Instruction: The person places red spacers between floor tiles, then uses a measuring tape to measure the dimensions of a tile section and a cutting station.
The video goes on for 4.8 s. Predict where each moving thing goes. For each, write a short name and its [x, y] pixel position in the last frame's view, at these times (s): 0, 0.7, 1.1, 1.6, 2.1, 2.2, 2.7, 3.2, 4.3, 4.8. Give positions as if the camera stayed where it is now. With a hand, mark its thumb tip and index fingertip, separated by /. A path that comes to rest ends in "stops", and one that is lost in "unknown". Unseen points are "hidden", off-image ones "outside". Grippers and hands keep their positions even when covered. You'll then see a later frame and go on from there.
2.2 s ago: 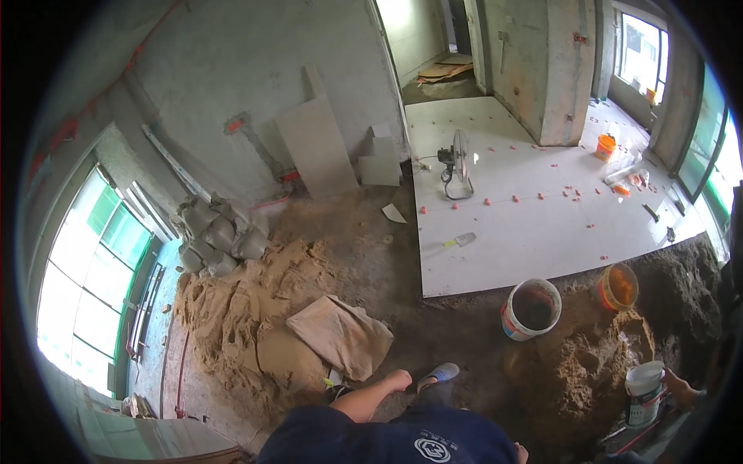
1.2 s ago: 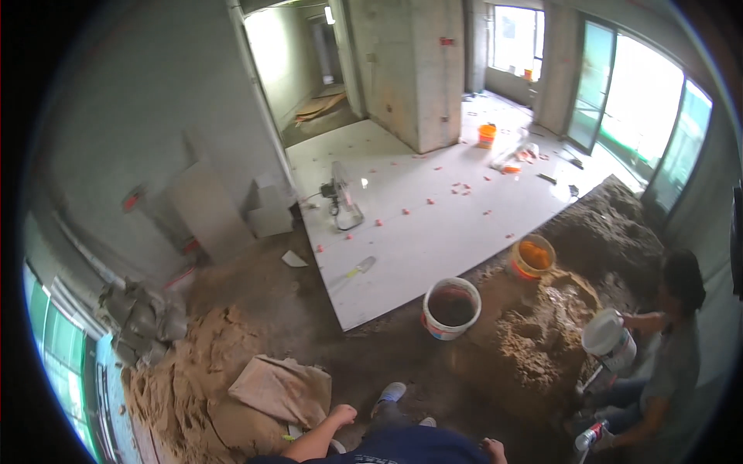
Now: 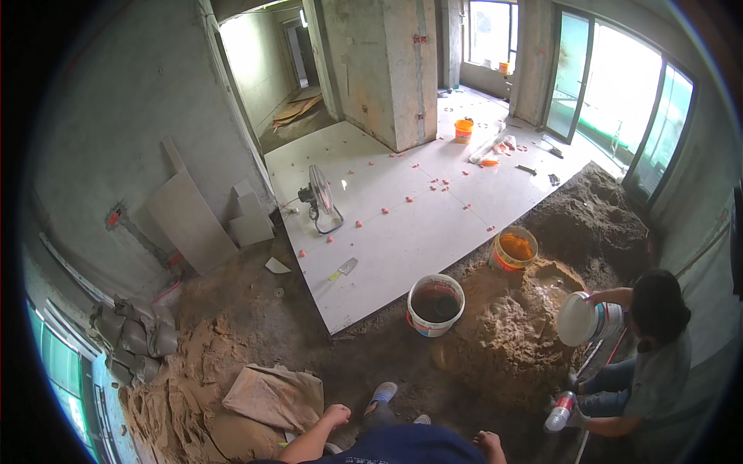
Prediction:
left hand: [347, 414]/[349, 418] [354, 409]/[354, 408] [357, 415]/[357, 417] [356, 431]/[358, 434] [344, 429]/[347, 432] [353, 422]/[355, 425] [350, 416]/[353, 418] [330, 449]/[329, 449] [363, 455]/[366, 454] outside
right hand: [480, 432]/[481, 432] [483, 425]/[485, 424] [457, 389]/[458, 390] [454, 386]/[456, 388] [482, 423]/[480, 427] [486, 424]/[485, 428] [481, 431]/[483, 432] [426, 375]/[428, 377] [274, 335]/[276, 336] [313, 385]/[316, 386]

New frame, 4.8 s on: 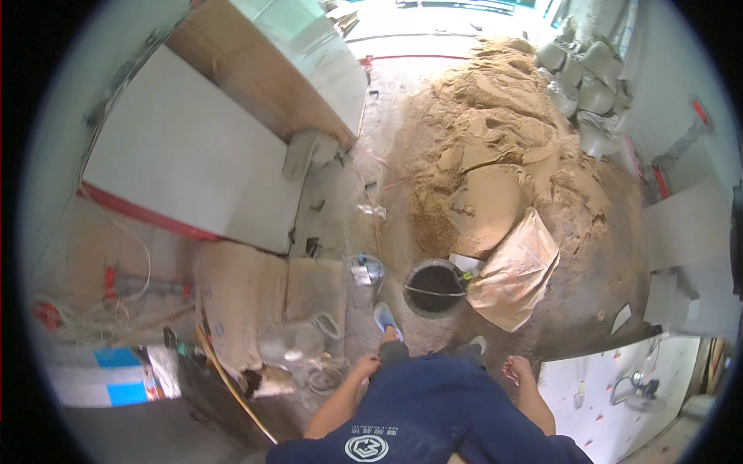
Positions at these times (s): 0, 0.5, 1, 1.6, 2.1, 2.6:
left hand: [379, 363]/[380, 361] [307, 321]/[307, 322] [378, 294]/[378, 294] [322, 302]/[323, 302] [296, 348]/[299, 350] [310, 286]/[312, 291]
right hand: [507, 357]/[506, 360] [430, 322]/[432, 327] [447, 350]/[448, 350] [429, 323]/[427, 329] [415, 308]/[416, 319] [408, 254]/[413, 264]

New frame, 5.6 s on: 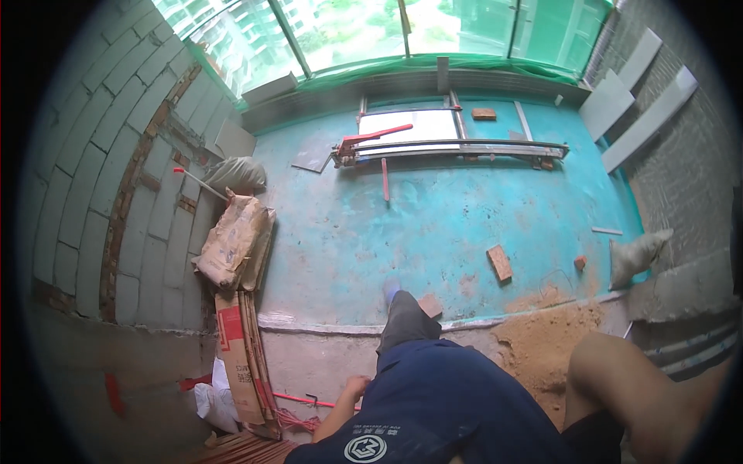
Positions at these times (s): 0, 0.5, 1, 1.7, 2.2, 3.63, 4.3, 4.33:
left hand: [369, 378]/[371, 381] [334, 222]/[336, 224] [366, 241]/[367, 244] [372, 161]/[372, 167] [365, 150]/[362, 153] [366, 142]/[358, 147] stops

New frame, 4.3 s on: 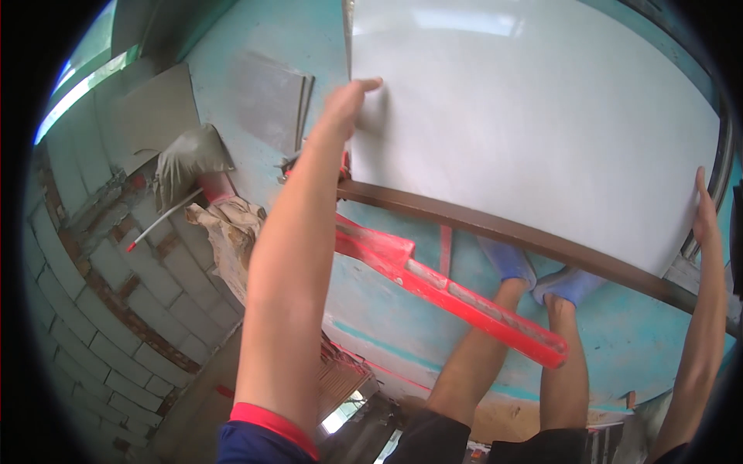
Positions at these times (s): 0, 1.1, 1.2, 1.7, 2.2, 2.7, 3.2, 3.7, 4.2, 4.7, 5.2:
large white rectangular tile: [537, 122] [549, 140] [532, 137] [526, 130] [535, 119] [524, 150] [521, 157] [517, 158] [540, 174] stops
metal guide bar with red clamps: [662, 23] [662, 23] [662, 23] [662, 23] [662, 23] [662, 23] [662, 23] [662, 23] [662, 23] outside outside
left hand: [381, 82]/[362, 93] [305, 257]/[303, 255] [347, 272]/[346, 273] [386, 207]/[387, 207] [395, 188]/[384, 180] [373, 204]/[382, 207] [375, 209]/[371, 202] [378, 211]/[373, 206] [211, 183]/[222, 185] outside outside
right hand: [700, 170]/[698, 177] [702, 181]/[715, 179] [697, 148]/[711, 134] [716, 160]/[718, 167] [712, 117]/[710, 127] [703, 143]/[700, 151] [700, 149]/[697, 159] [701, 157]/[696, 163] unknown

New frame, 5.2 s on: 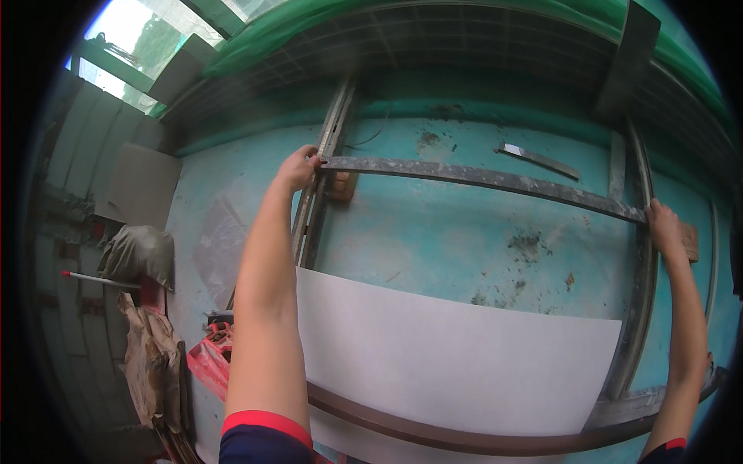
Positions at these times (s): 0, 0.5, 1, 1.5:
metal guide bar with red clamps: [488, 179] [496, 178] [521, 181] [523, 239]
left hand: [317, 157]/[313, 148] [325, 150]/[317, 143] [400, 172]/[391, 155] [376, 234]/[371, 213]
right hand: [653, 209]/[655, 208] [661, 211]/[661, 202] [672, 217]/[660, 220] [654, 254]/[647, 264]

